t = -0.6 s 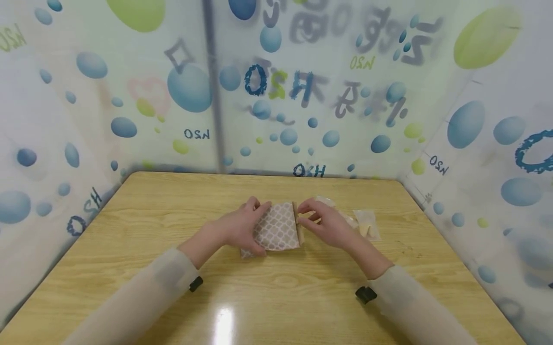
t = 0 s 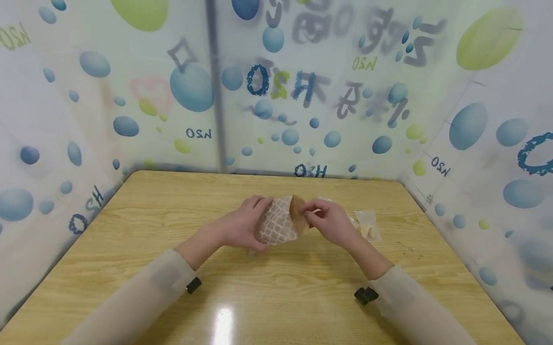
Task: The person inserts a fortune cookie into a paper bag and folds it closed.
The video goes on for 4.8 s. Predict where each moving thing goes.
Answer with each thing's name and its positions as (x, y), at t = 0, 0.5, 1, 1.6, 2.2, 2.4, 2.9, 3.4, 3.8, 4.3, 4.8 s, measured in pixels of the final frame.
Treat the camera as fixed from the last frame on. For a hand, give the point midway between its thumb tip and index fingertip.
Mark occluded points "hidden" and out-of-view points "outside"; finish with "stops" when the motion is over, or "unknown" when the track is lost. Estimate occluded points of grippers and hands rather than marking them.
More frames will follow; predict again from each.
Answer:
left hand: (267, 224) (263, 222) (260, 223) (266, 229) (258, 222) stops
right hand: (298, 213) (295, 211) (294, 210) (286, 206) (290, 210) (294, 216) (284, 230) (295, 214) (314, 207) (366, 214) (361, 224)

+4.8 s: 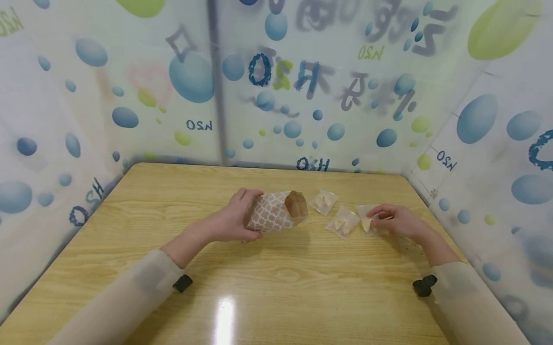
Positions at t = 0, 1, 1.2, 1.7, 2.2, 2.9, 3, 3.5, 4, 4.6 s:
wrapped fortune cookie: (369, 219) (351, 201) (338, 203) (309, 213) (300, 208) (297, 207) (297, 208) (296, 209) hidden hidden
right hand: (364, 219) (349, 201) (335, 200) (306, 207) (299, 204) (303, 201) (302, 202) (296, 207) (297, 207) (336, 210)

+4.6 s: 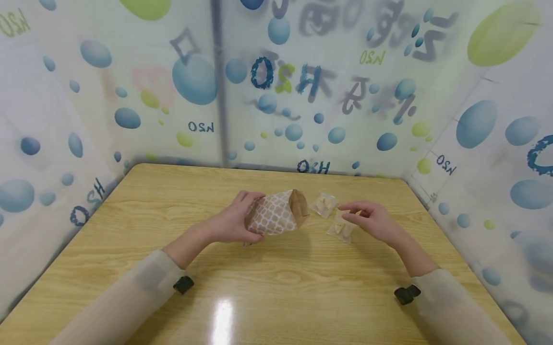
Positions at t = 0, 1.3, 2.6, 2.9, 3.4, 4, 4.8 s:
wrapped fortune cookie: (343, 226) (347, 232) (317, 216) (310, 216) (304, 214) (303, 213) (300, 213)
right hand: (337, 213) (339, 228) (315, 207) (308, 205) (304, 203) (304, 204) (294, 206)

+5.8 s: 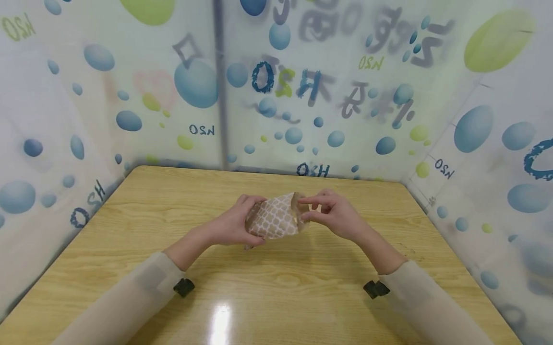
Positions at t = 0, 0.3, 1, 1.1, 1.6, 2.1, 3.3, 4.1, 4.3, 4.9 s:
wrapped fortune cookie: hidden hidden hidden hidden (323, 208) (323, 208) (326, 211) (331, 203) (326, 200) (299, 207)
right hand: (296, 210) (294, 211) (293, 212) (296, 212) (322, 202) (323, 202) (319, 208) (326, 195) (322, 193) (296, 200)

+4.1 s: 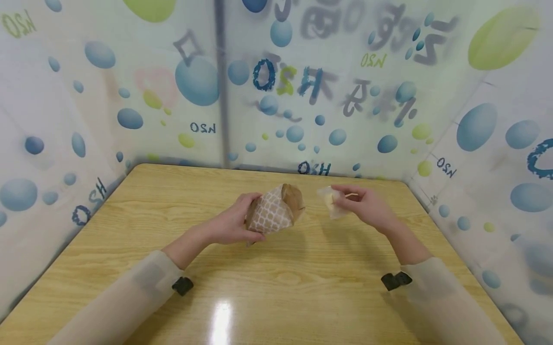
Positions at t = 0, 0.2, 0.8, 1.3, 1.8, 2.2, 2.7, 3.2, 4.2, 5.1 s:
wrapped fortune cookie: (333, 201) (327, 199) (301, 205) (299, 206) (296, 206) (291, 203) (289, 205) hidden hidden hidden
right hand: (327, 194) (323, 192) (297, 198) (295, 199) (288, 205) (293, 199) (289, 202) (283, 211) (287, 209) (293, 201)

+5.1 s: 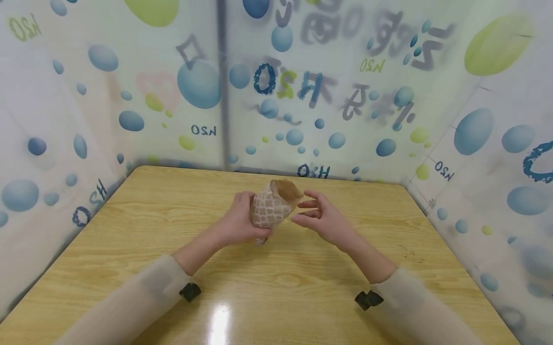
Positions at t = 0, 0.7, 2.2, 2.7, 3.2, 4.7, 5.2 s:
patterned paper bag: (273, 207) (288, 215) (281, 226) (281, 229) (280, 229) (284, 239) (281, 239)
left hand: (260, 215) (275, 203) (275, 207) (273, 211) (270, 212) (272, 210) (277, 211)
right hand: (293, 203) (291, 209) (293, 213) (292, 214) (293, 210) (292, 214) (284, 214)

